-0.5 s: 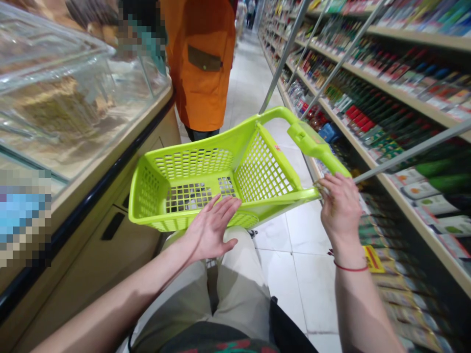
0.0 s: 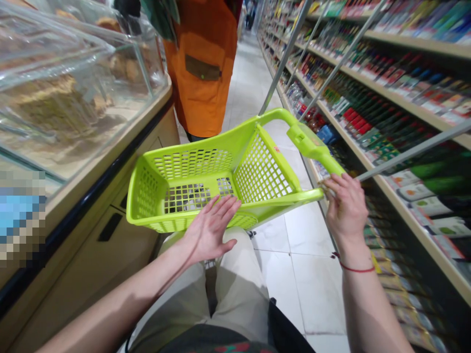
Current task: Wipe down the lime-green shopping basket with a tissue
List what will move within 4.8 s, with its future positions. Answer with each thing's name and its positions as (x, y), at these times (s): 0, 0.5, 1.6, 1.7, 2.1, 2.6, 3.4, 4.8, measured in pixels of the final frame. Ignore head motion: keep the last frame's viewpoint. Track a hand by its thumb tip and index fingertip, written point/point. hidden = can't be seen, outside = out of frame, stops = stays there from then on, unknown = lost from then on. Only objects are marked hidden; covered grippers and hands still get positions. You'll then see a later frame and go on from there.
crumpled tissue: (326, 189) (336, 186) (295, 198) (304, 193) (307, 194) (317, 192) (301, 195) (257, 207)
left hand: (234, 239)/(241, 203) (230, 238)/(236, 202) (224, 236)/(234, 204) (224, 236)/(235, 204) (225, 238)/(234, 203) (221, 238)/(226, 201) (218, 238)/(225, 203) (217, 238)/(224, 203)
right hand: (330, 192)/(323, 181) (337, 189)/(332, 180) (301, 202)/(290, 192) (313, 198)/(301, 188) (312, 198)/(304, 186) (323, 196)/(313, 184) (309, 202)/(299, 188) (266, 210)/(248, 201)

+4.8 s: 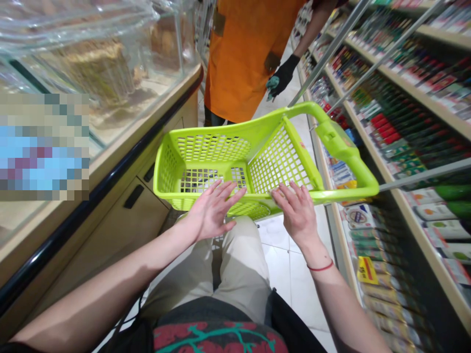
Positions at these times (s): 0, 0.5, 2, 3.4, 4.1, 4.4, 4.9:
crumpled tissue: (278, 198) (281, 197) (303, 198) (260, 198) (267, 199) (255, 198) (268, 200)
left hand: (234, 222)/(244, 190) (235, 223)/(245, 190) (232, 219)/(242, 191) (218, 213)/(225, 187) stops
right hand: (286, 203)/(271, 191) (291, 205)/(276, 194) (319, 206)/(299, 195) (275, 202)/(256, 196) (281, 202)/(260, 193) (269, 203)/(251, 196) (283, 204)/(265, 197)

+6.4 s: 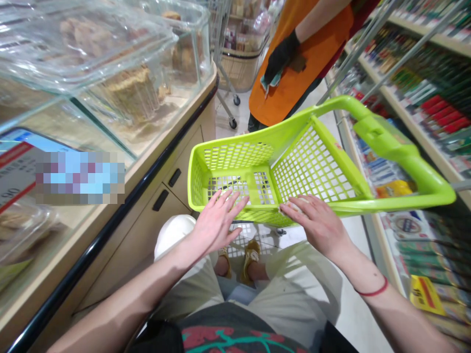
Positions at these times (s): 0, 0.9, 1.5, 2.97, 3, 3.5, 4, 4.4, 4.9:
crumpled tissue: (285, 211) (277, 217) (296, 216) (268, 219) (274, 220) (257, 219) (270, 218) (229, 216) (255, 217)
left hand: (241, 228)/(247, 198) (234, 241)/(241, 211) (231, 239)/(235, 209) (225, 239)/(228, 207) (224, 238)/(227, 207) (223, 242)/(224, 209) (216, 244)/(212, 210) stops
right hand: (300, 215)/(282, 207) (292, 226)/(274, 214) (314, 224)/(294, 210) (288, 226)/(265, 216) (294, 225)/(271, 215) (275, 225)/(253, 216) (290, 225)/(267, 211) (243, 224)/(225, 216) (273, 225)/(252, 214)

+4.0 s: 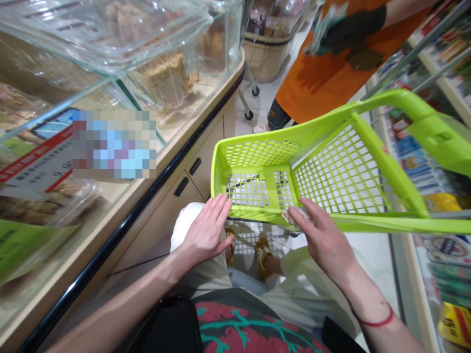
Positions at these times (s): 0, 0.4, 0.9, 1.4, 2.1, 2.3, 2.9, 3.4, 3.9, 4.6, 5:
crumpled tissue: (291, 216) (248, 209) (274, 213) (232, 211) (228, 209) (231, 210) (234, 210) (279, 211) (265, 212) (270, 213) (331, 215)
left hand: (231, 234)/(231, 201) (230, 236)/(231, 202) (229, 233)/(229, 200) (228, 232)/(229, 200) (226, 234)/(227, 201) (227, 232)/(227, 201) (230, 236)/(231, 204) (230, 233)/(228, 204) (245, 235)/(246, 204) (242, 233)/(242, 202) (240, 232)/(240, 202)
right hand: (312, 225)/(289, 208) (261, 218)/(244, 208) (293, 224)/(272, 209) (241, 219)/(229, 209) (234, 218)/(223, 205) (243, 220)/(232, 207) (245, 221)/(234, 206) (295, 226)/(280, 204) (281, 225)/(263, 208) (287, 226)/(268, 207) (345, 227)/(330, 205)

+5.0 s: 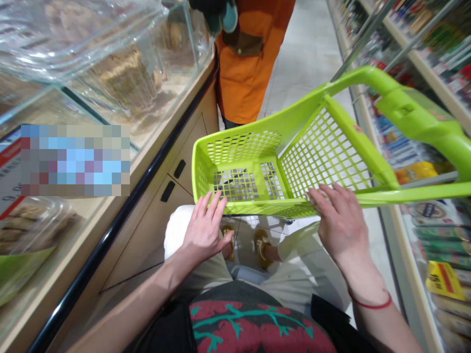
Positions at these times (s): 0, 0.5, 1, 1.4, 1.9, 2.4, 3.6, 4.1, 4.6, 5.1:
crumpled tissue: (313, 199) (284, 201) (298, 199) (353, 195) (330, 197) (340, 197) (422, 190) (413, 191) (394, 192) (423, 185)
left hand: (231, 229)/(226, 199) (242, 230)/(241, 198) (240, 229)/(239, 197) (236, 228)/(235, 198) (233, 226)/(231, 197) (231, 225)/(228, 196) (222, 216)/(219, 189) stops
right hand: (327, 209)/(310, 190) (304, 211)/(283, 195) (313, 209)/(297, 192) (368, 207)/(352, 187) (348, 209)/(329, 191) (354, 209)/(340, 189) (441, 204)/(424, 173) (435, 204)/(417, 175) (413, 202)/(396, 176) (436, 194)/(417, 172)

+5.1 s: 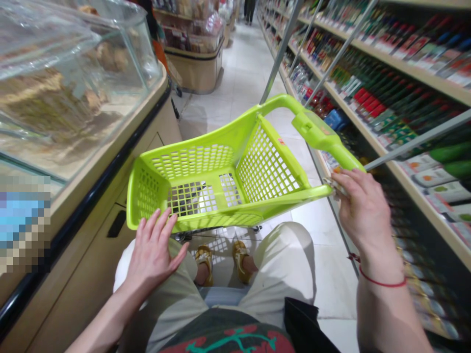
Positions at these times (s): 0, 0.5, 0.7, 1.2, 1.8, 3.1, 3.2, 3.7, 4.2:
lime-green shopping basket cart: (236, 175) (237, 175) (236, 174) (236, 173) (236, 174) (237, 170) (239, 169) (247, 166) (251, 165)
crumpled tissue: (336, 184) (333, 186) (330, 186) (306, 195) (292, 198) (300, 196) (306, 194) (324, 191) (304, 187)
left hand: (184, 240)/(177, 213) (184, 241)/(176, 214) (184, 239)/(176, 214) (185, 240)/(176, 214) (185, 241)/(176, 214) (182, 230)/(175, 202) (182, 223)/(175, 197) (186, 201)/(174, 174) (220, 199)/(211, 167)
right hand: (344, 190)/(329, 175) (341, 192)/(325, 178) (342, 191)/(328, 175) (318, 200)/(303, 187) (304, 203)/(290, 192) (311, 202)/(297, 188) (318, 198)/(304, 187) (331, 194)/(319, 183) (310, 189)/(301, 180)

